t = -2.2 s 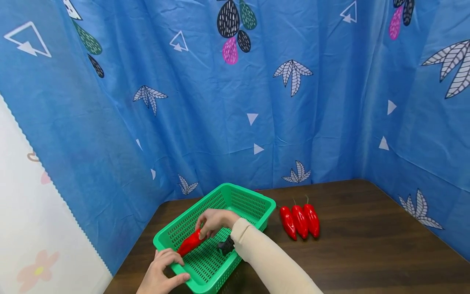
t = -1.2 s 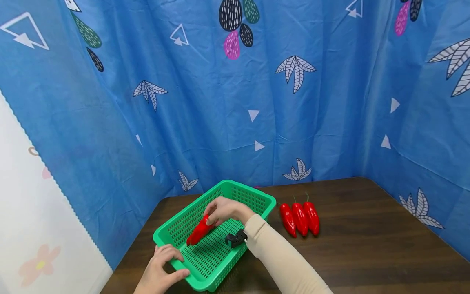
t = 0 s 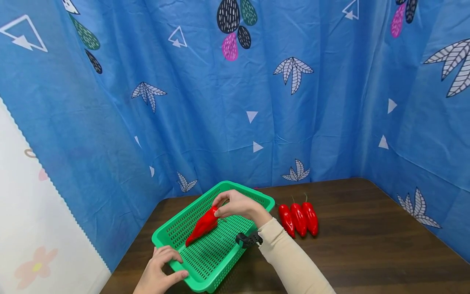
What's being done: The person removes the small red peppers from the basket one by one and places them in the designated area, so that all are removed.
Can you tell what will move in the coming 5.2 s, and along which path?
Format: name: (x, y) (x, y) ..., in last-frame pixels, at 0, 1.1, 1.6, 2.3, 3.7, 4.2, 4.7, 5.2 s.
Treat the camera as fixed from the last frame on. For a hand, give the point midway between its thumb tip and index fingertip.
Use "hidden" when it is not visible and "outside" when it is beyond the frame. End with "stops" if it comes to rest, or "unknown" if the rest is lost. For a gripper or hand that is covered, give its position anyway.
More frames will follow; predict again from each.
red pepper: (207, 222) (225, 213) (238, 208) (256, 211) (290, 240) (297, 255) (299, 261) (299, 262)
right hand: (213, 214) (234, 205) (247, 198) (264, 198) (287, 221) (292, 232) (293, 238) (294, 237)

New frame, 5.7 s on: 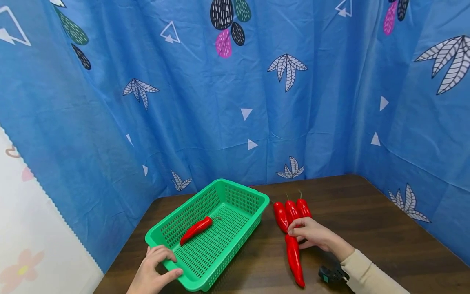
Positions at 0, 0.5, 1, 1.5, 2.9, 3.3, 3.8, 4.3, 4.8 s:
red pepper: (294, 259) (295, 260) (297, 260) (297, 261) (300, 249) stops
right hand: (290, 236) (290, 238) (292, 240) (296, 238) (214, 208) (204, 211) (205, 213) (202, 213) (202, 220)

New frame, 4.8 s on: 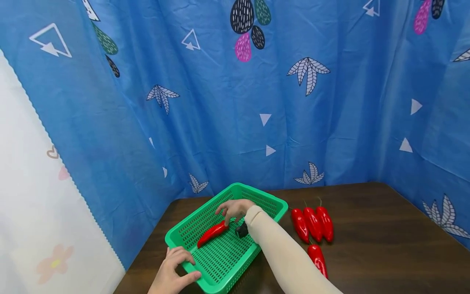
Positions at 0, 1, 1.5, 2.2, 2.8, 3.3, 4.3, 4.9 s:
red pepper: (212, 234) (212, 234) (209, 239) (205, 242) (204, 240) (202, 240) (209, 237) (215, 233)
right hand: (218, 223) (221, 230) (219, 235) (214, 237) (211, 235) (209, 234) (215, 228) (219, 222)

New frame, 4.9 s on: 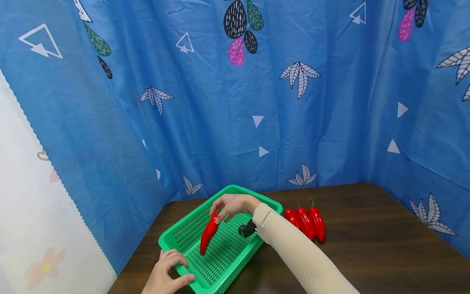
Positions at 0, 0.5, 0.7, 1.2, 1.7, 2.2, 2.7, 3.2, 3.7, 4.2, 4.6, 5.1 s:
red pepper: (209, 233) (209, 229) (209, 226) (212, 220) (220, 215) (237, 210) (255, 217) (278, 232) (306, 243) (323, 262) (325, 267) (325, 269)
right hand: (212, 222) (213, 219) (212, 215) (214, 207) (220, 197) (237, 192) (255, 197) (275, 210) (301, 224) (318, 239) (317, 245) (316, 248)

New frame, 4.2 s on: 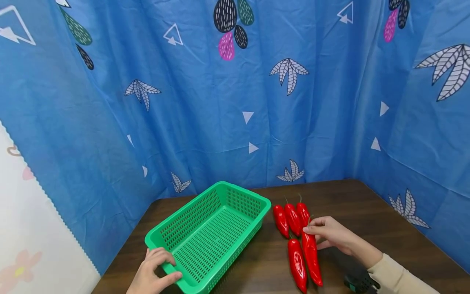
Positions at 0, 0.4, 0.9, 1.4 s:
right hand: (306, 234) (305, 240) (304, 243) (304, 246)

